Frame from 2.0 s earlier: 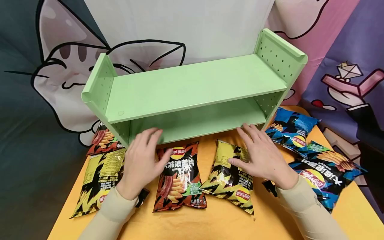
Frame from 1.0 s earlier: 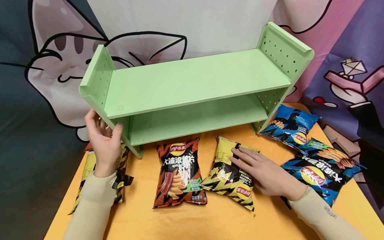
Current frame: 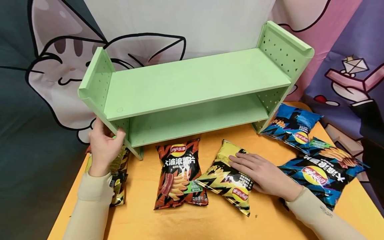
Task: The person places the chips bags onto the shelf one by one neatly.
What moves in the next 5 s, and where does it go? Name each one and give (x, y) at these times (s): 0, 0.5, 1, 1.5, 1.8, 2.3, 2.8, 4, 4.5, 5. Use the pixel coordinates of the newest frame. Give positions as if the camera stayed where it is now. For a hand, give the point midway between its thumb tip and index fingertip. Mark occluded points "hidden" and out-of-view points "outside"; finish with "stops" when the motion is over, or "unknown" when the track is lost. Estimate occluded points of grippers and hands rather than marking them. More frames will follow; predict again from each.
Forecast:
yellow and black chips bag: (228, 176) (227, 176) (250, 168) (242, 172) (244, 173) (242, 173) (242, 172) hidden (285, 99) hidden
left hand: (114, 119) (114, 119) (115, 118) (115, 119) (114, 119) (114, 120) (114, 121) (114, 121) (112, 127) unknown
right hand: (240, 171) (246, 170) (263, 159) (256, 167) (260, 155) (254, 165) (255, 170) unknown

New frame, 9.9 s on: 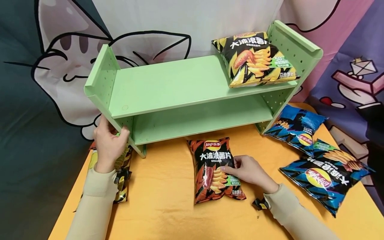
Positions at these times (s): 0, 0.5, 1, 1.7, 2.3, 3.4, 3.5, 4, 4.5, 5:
red and black chips bag: (216, 170) (213, 171) (212, 171) (214, 172) (224, 176) (208, 100) (205, 88) (194, 64) (196, 71) (196, 70)
right hand: (229, 171) (224, 168) (221, 172) (221, 173) (231, 179) (230, 108) (227, 93) (204, 57) (208, 60) (208, 55)

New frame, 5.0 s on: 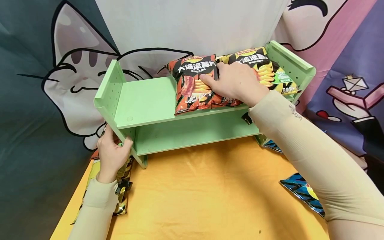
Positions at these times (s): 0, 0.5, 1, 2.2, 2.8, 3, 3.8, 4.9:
left hand: (122, 128) (122, 127) (122, 128) (122, 130) (125, 130) (125, 139) (103, 167) (97, 169)
right hand: (211, 70) (228, 68) (269, 96) (270, 124) stops

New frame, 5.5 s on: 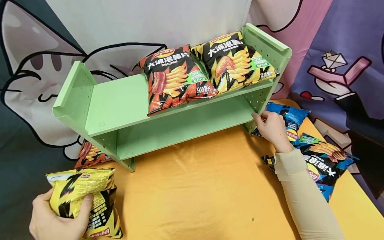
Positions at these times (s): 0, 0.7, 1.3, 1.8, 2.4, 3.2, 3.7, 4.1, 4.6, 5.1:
yellow and black chips bag: (87, 203) (159, 190) (196, 186) (198, 186) (199, 185) (209, 180) (216, 175) (207, 182) (194, 179) (192, 179)
left hand: (70, 192) (160, 177) (205, 174) (208, 171) (201, 167) (210, 180) (218, 184) (203, 188) (178, 185) (178, 177)

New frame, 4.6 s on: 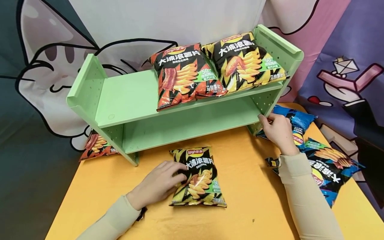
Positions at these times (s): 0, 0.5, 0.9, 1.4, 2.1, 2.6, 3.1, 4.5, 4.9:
yellow and black chips bag: (197, 177) (196, 176) (201, 175) (204, 177) (209, 181) (213, 178) (183, 153) (127, 85) (128, 87)
left hand: (182, 181) (182, 174) (192, 167) (196, 176) (199, 185) (195, 187) (164, 170) (99, 72) (108, 70)

